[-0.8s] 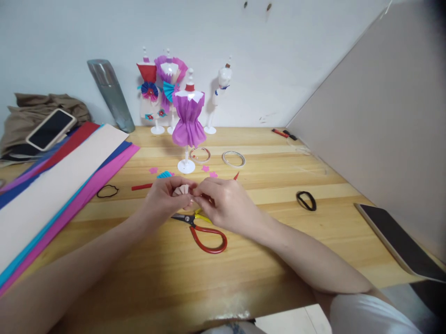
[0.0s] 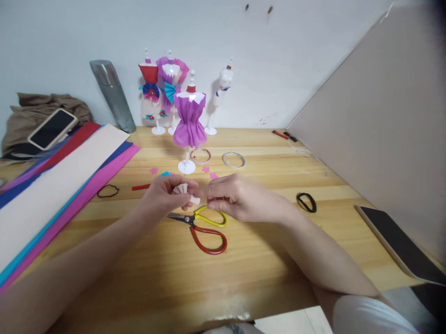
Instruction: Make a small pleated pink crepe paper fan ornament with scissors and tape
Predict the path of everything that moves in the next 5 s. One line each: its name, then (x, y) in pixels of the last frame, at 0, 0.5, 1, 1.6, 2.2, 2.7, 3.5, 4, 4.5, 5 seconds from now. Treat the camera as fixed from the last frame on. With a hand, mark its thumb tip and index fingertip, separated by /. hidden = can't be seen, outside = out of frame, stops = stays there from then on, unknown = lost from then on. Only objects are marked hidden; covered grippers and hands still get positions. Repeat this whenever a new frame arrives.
pale pink pleated crepe paper fan: (186, 193) (185, 193) (187, 194) (188, 191) (186, 182) (188, 184) (191, 190) stops
left hand: (194, 198)/(197, 188) (194, 199)/(196, 189) (199, 199)/(198, 192) (201, 196)/(203, 191) (197, 186)/(191, 191) (200, 193)/(192, 196) (201, 201)/(194, 202) (192, 185)/(196, 175) (194, 190)/(191, 191) (196, 195)/(193, 193)
right hand: (207, 203)/(192, 205) (213, 201)/(197, 201) (204, 207)/(196, 199) (201, 194)/(202, 200) (203, 192)/(192, 184) (200, 191)/(210, 195) (202, 187)/(207, 197) (202, 187)/(206, 196) (199, 190)/(205, 199) (199, 191)/(204, 199)

